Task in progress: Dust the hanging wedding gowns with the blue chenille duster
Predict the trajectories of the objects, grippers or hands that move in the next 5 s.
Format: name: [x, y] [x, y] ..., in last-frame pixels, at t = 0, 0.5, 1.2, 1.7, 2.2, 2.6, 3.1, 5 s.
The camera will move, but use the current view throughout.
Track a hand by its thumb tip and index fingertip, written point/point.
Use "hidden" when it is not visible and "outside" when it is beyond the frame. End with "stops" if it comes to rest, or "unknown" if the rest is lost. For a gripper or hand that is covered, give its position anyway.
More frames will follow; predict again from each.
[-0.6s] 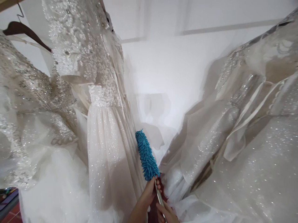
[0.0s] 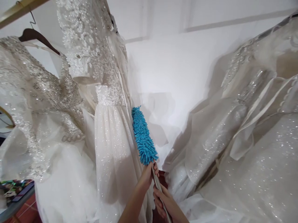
blue chenille duster: [148, 153] [152, 164] [149, 158] [154, 171] [150, 152] [150, 164] [157, 167] [272, 157]
left hand: [155, 159]/[154, 168] [160, 168]/[158, 175] [156, 163]/[155, 172] [162, 174]/[159, 182] [158, 159]/[157, 168] [158, 168]/[156, 178] [165, 172]/[163, 179] outside/[287, 180]
right hand: [153, 187]/[154, 193] [156, 193]/[158, 199] [155, 190]/[155, 196] [158, 201]/[158, 207] [156, 188]/[156, 193] [155, 197]/[153, 202] [161, 199]/[161, 205] outside

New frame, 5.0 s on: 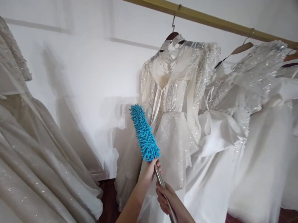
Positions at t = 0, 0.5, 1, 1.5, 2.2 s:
blue chenille duster: [150, 150] [148, 152] [139, 159] [148, 144] [134, 165]
right hand: [157, 183]/[157, 187] [157, 178]/[157, 183] [147, 182]/[147, 187] [153, 171]/[153, 175] [139, 188]/[139, 194]

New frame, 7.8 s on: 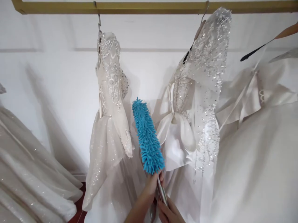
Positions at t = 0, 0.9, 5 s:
blue chenille duster: [153, 160] [146, 174] [161, 147]

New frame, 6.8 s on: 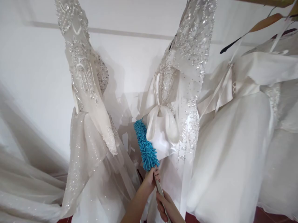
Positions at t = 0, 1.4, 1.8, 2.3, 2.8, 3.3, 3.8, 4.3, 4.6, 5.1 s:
blue chenille duster: [150, 160] [244, 148] [232, 138] [213, 133] [205, 144] [216, 138] [211, 143] [215, 149] [219, 137] [216, 144]
left hand: [159, 165]/[156, 169] [280, 169]/[268, 181] [255, 146]/[245, 153] [225, 137]/[221, 142] [210, 147]/[209, 152] [227, 141]/[224, 146] [221, 147]/[217, 151] unknown
right hand: [157, 190]/[156, 197] [259, 194]/[247, 198] [248, 170]/[239, 175] [231, 156]/[224, 160] [222, 161]/[216, 164] [235, 158]/[232, 164] [232, 164]/[228, 170] [236, 168]/[233, 176] [244, 159]/[239, 166] [244, 165]/[237, 173]

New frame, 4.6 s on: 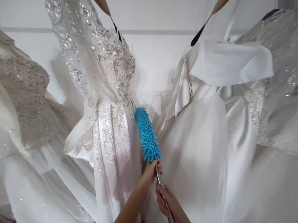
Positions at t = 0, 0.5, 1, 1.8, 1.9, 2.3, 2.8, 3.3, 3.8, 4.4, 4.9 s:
blue chenille duster: [151, 152] [150, 159] [156, 165] [142, 182] [141, 186] [143, 167] [144, 178] [150, 162] [145, 169] [155, 167] [171, 158]
left hand: [159, 158]/[158, 163] [158, 165]/[156, 169] [166, 170]/[163, 176] [150, 188]/[147, 193] unknown
right hand: [158, 184]/[157, 190] [158, 191]/[156, 198] [165, 198]/[164, 206] outside outside [141, 215]/[141, 219] [144, 217]/outside [151, 202]/[151, 207] [146, 204]/[147, 212] [158, 205]/[158, 212] [172, 188]/[173, 195]

